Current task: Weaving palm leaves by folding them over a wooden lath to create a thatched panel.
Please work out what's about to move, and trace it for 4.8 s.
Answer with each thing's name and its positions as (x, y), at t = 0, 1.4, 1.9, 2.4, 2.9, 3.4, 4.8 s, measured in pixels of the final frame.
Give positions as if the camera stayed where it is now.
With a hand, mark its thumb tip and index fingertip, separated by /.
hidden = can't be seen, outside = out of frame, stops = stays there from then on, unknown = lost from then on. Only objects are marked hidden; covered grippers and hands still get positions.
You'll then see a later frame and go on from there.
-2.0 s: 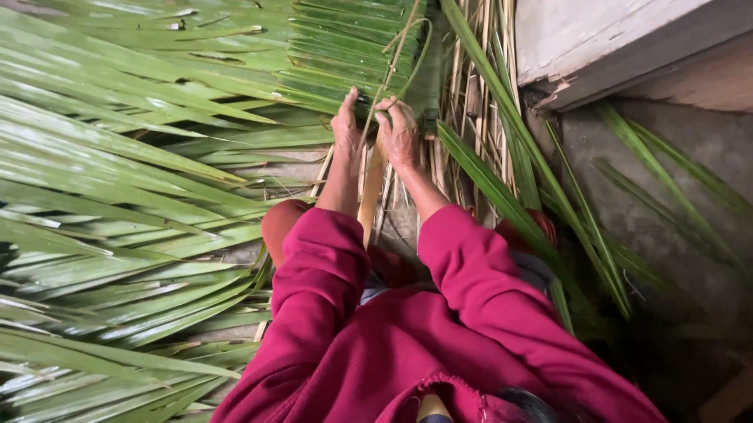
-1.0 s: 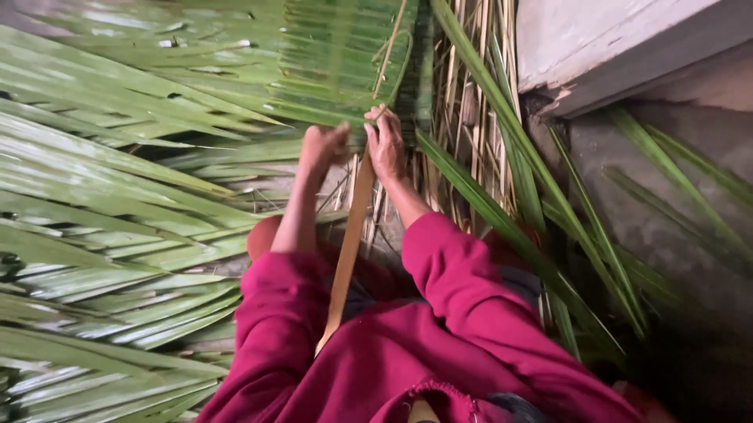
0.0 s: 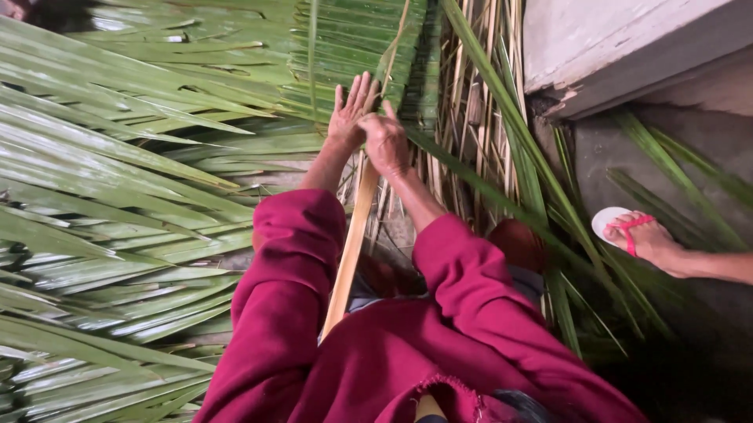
palm thatch panel on a wooden lath: (359, 61) (350, 62) (350, 61) (346, 60) (345, 60) (345, 61) (339, 60)
thin green stitching strip: (313, 56) (352, 40) (345, 36) (354, 42) (305, 49) (348, 55) (285, 100)
left hand: (365, 116)/(374, 80) (371, 110)/(370, 77) (371, 114)/(368, 79) (365, 109)/(364, 77) (365, 114)/(364, 78) (359, 110)/(362, 77) (359, 114)/(355, 78)
right hand: (366, 122)/(360, 123) (349, 120)/(359, 105) (344, 123)/(347, 107) (343, 123)/(346, 119) (346, 121)/(347, 129) (337, 120)/(343, 132) (342, 125)/(345, 114)

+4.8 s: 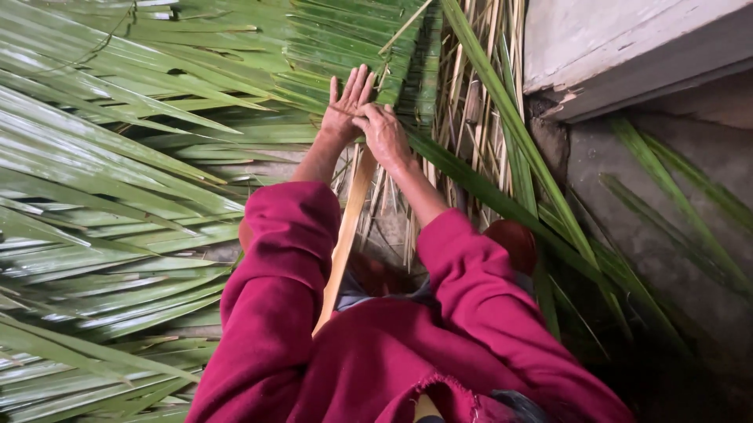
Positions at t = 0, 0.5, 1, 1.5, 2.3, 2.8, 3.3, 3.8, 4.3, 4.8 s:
palm thatch panel on a wooden lath: (356, 56) (355, 59) (355, 61) (357, 62) (355, 62) (345, 66) (333, 63) (336, 69) (342, 117) (342, 117)
thin green stitching strip: (308, 94) (304, 84) (314, 59) (322, 74) (316, 98) (292, 143) (267, 191) stops
dark green palm leaflet: (494, 197) (494, 197) (494, 197) (494, 197) (494, 197) (494, 197) (479, 183) (508, 177) (499, 185) (464, 205)
long green palm leaflet: (527, 143) (527, 143) (527, 143) (527, 143) (527, 143) (527, 143) (527, 143) (500, 150) (504, 198) (516, 196)
left hand: (371, 112)/(371, 76) (372, 109)/(372, 74) (371, 112)/(374, 76) (366, 110)/(374, 77) (362, 108)/(371, 78) (341, 147)/(338, 124) (359, 134)/(356, 146) (361, 129)/(352, 142) (422, 138)/(414, 117) (443, 141)/(446, 132)
right hand: (357, 122)/(361, 112) (351, 125)/(357, 105) (355, 116)/(359, 115) (354, 136)/(355, 140) (354, 152)/(355, 154) (415, 156)/(431, 135) (455, 177)/(470, 154) (506, 180)/(525, 166) (510, 236)/(505, 235) (522, 203)/(539, 200)

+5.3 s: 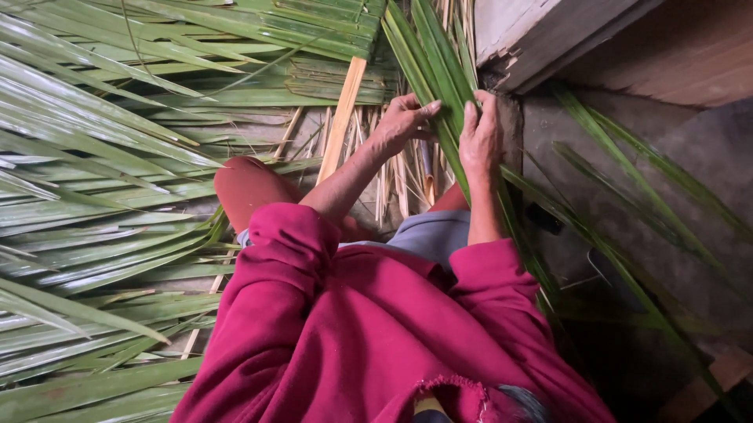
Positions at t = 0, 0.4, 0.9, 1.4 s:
long green palm leaflet: (462, 100) (460, 104) (467, 123) (471, 122)
left hand: (439, 106)/(439, 107) (443, 110)/(442, 109) (440, 99)/(437, 108) (381, 97)/(385, 99)
right hand: (471, 106)/(475, 94) (460, 106)/(466, 93) (456, 106)/(455, 96) (411, 98)/(413, 86)

